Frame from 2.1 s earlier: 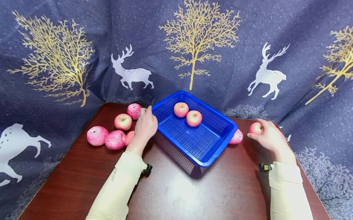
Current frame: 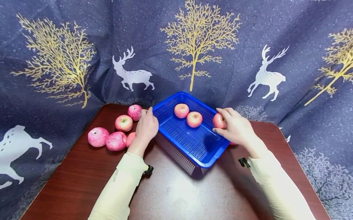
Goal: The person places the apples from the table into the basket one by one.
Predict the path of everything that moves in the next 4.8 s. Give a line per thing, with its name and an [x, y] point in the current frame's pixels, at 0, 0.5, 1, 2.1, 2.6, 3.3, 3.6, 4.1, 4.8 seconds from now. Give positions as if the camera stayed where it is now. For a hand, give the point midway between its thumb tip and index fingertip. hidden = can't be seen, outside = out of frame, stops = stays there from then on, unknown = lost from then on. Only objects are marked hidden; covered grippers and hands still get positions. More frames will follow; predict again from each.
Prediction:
red and yellow apple: [221, 122] [212, 123] [210, 125] [207, 126] [207, 128] stops
right hand: [216, 119] [207, 123] [206, 127] [204, 129] [203, 130] [203, 133] stops

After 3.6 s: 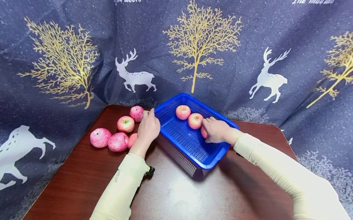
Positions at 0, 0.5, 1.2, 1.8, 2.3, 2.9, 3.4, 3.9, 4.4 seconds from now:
right hand: [204, 134] [204, 134] [205, 135] [204, 132] [208, 125] [226, 119] [237, 121] [245, 125] [244, 132]

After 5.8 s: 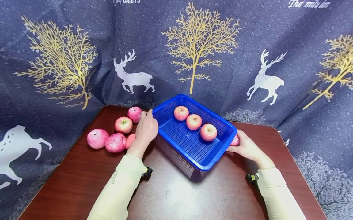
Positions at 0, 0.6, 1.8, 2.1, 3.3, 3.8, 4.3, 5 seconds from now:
deep pink apple: [234, 140] [235, 140] [249, 134] [251, 130] [233, 115] [222, 112] [210, 109] [190, 111]
right hand: [226, 140] [227, 140] [246, 134] [250, 129] [231, 114] [219, 110] [205, 108] [187, 113]

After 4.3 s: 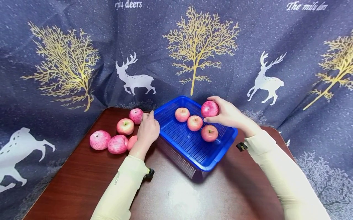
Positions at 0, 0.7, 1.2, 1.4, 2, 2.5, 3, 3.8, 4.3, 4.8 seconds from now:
deep pink apple: [210, 110] [191, 112] [182, 114] [179, 116] [174, 121] [170, 122] stops
right hand: [206, 109] [188, 114] [179, 116] [176, 117] [171, 123] [167, 123] [165, 124] [165, 123] [168, 115] [179, 108]

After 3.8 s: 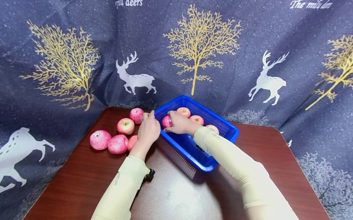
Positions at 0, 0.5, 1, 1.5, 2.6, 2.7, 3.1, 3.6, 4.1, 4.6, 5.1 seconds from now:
left hand: [153, 114] [153, 114] [153, 114] [153, 114] [153, 114] [153, 114] [153, 114] [153, 114] [154, 114] [156, 113] [147, 108]
right hand: [165, 122] [169, 115] [180, 107] [196, 105] [227, 115] [228, 116] [229, 121] [229, 123] [227, 126] stops

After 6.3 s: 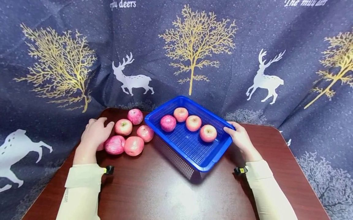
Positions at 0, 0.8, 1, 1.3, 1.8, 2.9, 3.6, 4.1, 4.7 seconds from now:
large pink streaked apple: [99, 145] [98, 141] [98, 141] [98, 141] [98, 141] [99, 131] [106, 125] [118, 117] [140, 112]
left hand: [108, 120] [105, 132] [104, 131] [104, 132] [104, 135] [100, 122] [105, 116] [119, 109] [143, 106]

